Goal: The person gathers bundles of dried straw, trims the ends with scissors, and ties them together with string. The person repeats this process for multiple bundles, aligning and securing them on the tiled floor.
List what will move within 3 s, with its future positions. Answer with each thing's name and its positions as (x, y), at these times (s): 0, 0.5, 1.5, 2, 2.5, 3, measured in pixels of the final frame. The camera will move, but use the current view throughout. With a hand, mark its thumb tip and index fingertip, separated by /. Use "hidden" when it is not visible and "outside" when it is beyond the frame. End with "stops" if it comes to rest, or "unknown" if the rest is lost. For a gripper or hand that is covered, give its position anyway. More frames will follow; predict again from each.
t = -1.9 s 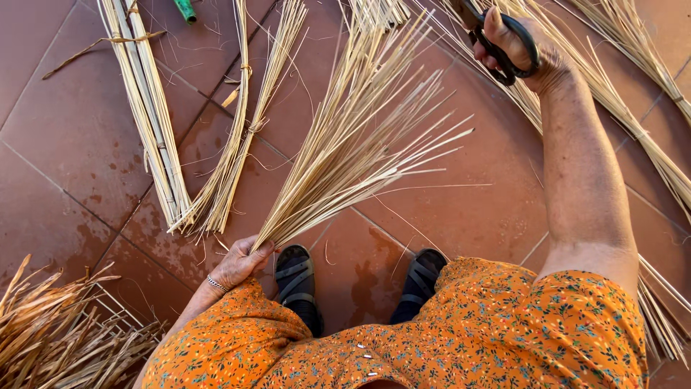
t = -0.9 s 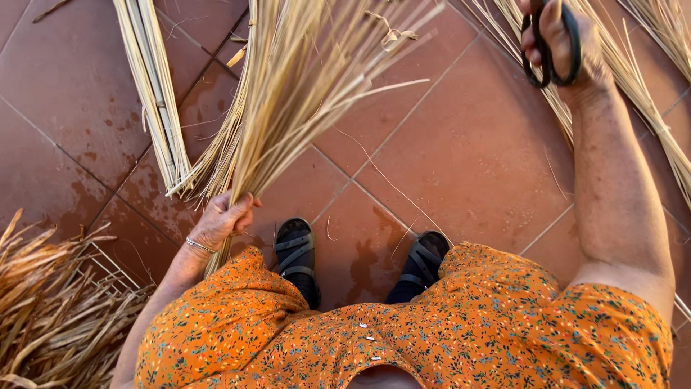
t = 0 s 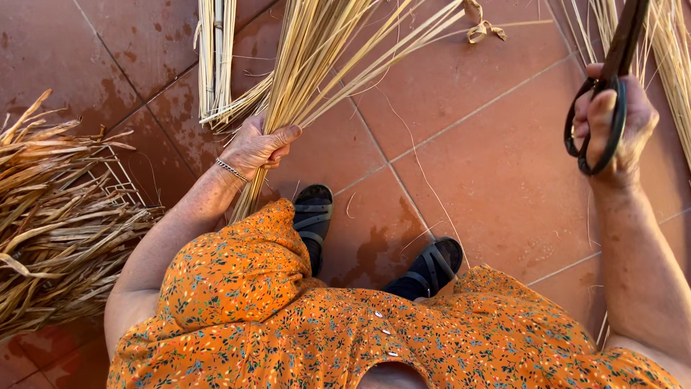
thick straw bundle: (306, 63) (309, 59) (362, 74) (354, 63) (403, 68) (379, 59)
black-handled scissors: (610, 81) (439, 126) (428, 133) (410, 154) (519, 54) (497, 106)
left hand: (296, 131)/(290, 127) (298, 131)/(295, 126) (312, 140)/(311, 150) (320, 135)/(309, 142) (326, 151)/(317, 164) (310, 145)/(310, 160)
right hand: (597, 99)/(581, 88) (491, 109)/(412, 142) (443, 133)/(408, 144) (438, 152)/(390, 165) (577, 54)/(489, 64) (556, 116)/(467, 117)

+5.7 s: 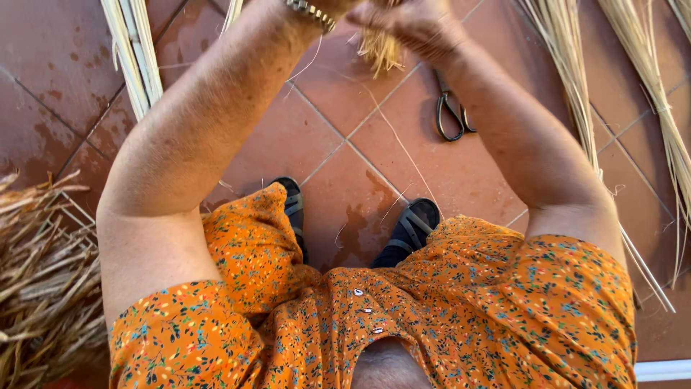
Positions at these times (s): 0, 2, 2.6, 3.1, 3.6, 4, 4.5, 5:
thick straw bundle: (381, 32) (256, 38) (182, 10) (283, 20) outside outside (285, 12) (292, 7)
curled dried leaf tie strip: outside outside outside (314, 37) outside outside outside (304, 0)
right hand: (357, 24)/(360, 0) (224, 36)/(230, 34) outside (300, 22)/(297, 20) outside outside outside outside/(317, 3)

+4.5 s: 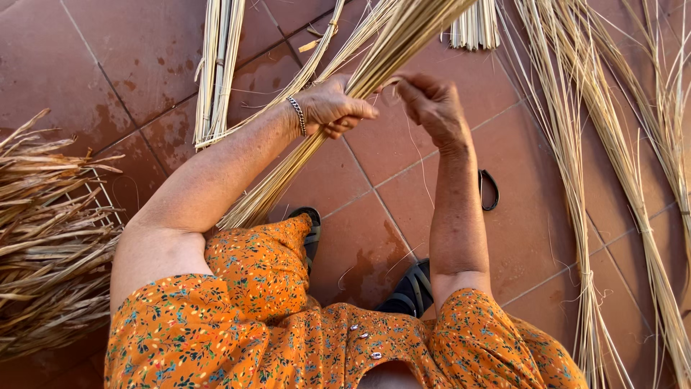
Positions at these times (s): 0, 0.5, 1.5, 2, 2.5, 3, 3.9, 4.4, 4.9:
thick straw bundle: (356, 89) (363, 86) (373, 69) (378, 73) (380, 66) (372, 83) (399, 60) stops
curled dried leaf tie strip: (389, 82) (385, 88) (380, 61) (378, 76) (376, 61) (355, 55) (374, 44) (362, 54) (369, 67)
left hand: (374, 113)/(375, 99) (376, 114)/(369, 106) (368, 65)/(375, 76) (376, 76)/(379, 64) (372, 67)/(368, 55) (356, 60)/(354, 61) (382, 77)/(379, 82) (367, 65)/(362, 46) (374, 84)/(360, 88)
right hand: (402, 86)/(394, 83) (392, 87)/(382, 89) (417, 53)/(461, 21) (379, 70)/(381, 41) (376, 70)/(379, 48) (360, 75)/(360, 72) (388, 60)/(387, 57) (381, 59)/(384, 53) (388, 50)/(393, 40)

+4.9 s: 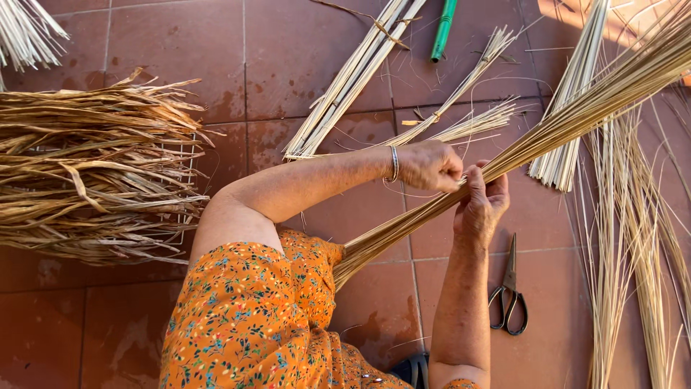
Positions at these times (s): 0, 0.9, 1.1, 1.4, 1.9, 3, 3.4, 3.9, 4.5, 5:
thick straw bundle: (480, 178) (493, 171) (491, 171) (490, 168) (487, 178) (501, 165) (335, 73) (313, 87) (322, 107) (322, 107)
curled dried leaf tie strip: (464, 179) (477, 175) (468, 164) (465, 174) (478, 178) (541, 158) hidden hidden hidden hidden
thin curved straw bundle: (434, 117) (434, 117) (434, 117) (434, 117) (434, 117) (434, 117) (434, 117) (434, 117) (434, 117) (424, 128)
narrow dried leaf tie strip: (435, 117) (435, 117) (435, 117) (435, 117) (435, 117) (435, 117) (435, 117) (435, 117) (435, 117) (453, 149)
left hand: (456, 189)/(441, 186) (467, 181)/(465, 186) (471, 159)/(457, 158) (445, 169)/(450, 162) (481, 172)/(469, 182) (393, 225)/(388, 216) (341, 94)/(324, 95) (310, 120)/(289, 106) (390, 171)/(384, 157) (395, 137)/(396, 137)
right hand: (478, 168)/(485, 163) (485, 167)/(480, 161) (479, 168)/(473, 162) (480, 168)/(472, 159) (486, 176)/(470, 167) (583, 170)/(567, 147) (491, 169)/(481, 164) (447, 196)/(439, 195) (433, 204)/(426, 203) (479, 191)/(473, 188)

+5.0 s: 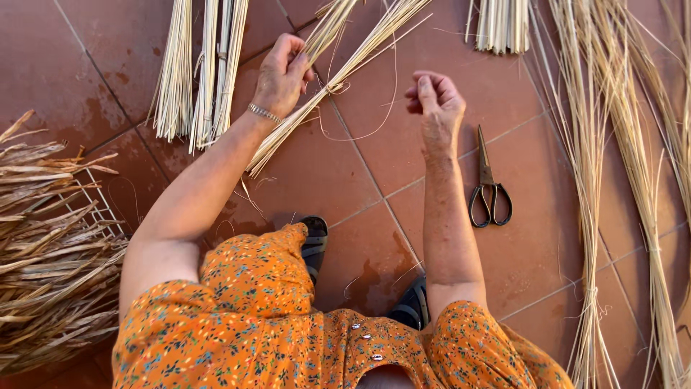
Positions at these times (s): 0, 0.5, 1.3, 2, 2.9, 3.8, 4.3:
thin curved straw bundle: (322, 35) (405, 113) (377, 89) (403, 129) (402, 112) (391, 126) (388, 123)
narrow dried leaf tie strip: (377, 46) (416, 81) (350, 48) (368, 97) (366, 119) (386, 100) (405, 101)
left hand: (307, 52)/(308, 52) (294, 85)/(293, 87) (359, 59)/(364, 59) (378, 91)/(385, 84) (382, 95)/(391, 95) (390, 115)/(379, 102) (366, 82)/(359, 82)
right hand: (424, 78)/(417, 76) (495, 63)/(488, 18) (389, 101)/(387, 93) (398, 97)/(384, 89) (400, 98)/(397, 89) (380, 105)/(389, 88) (406, 92)/(387, 97)

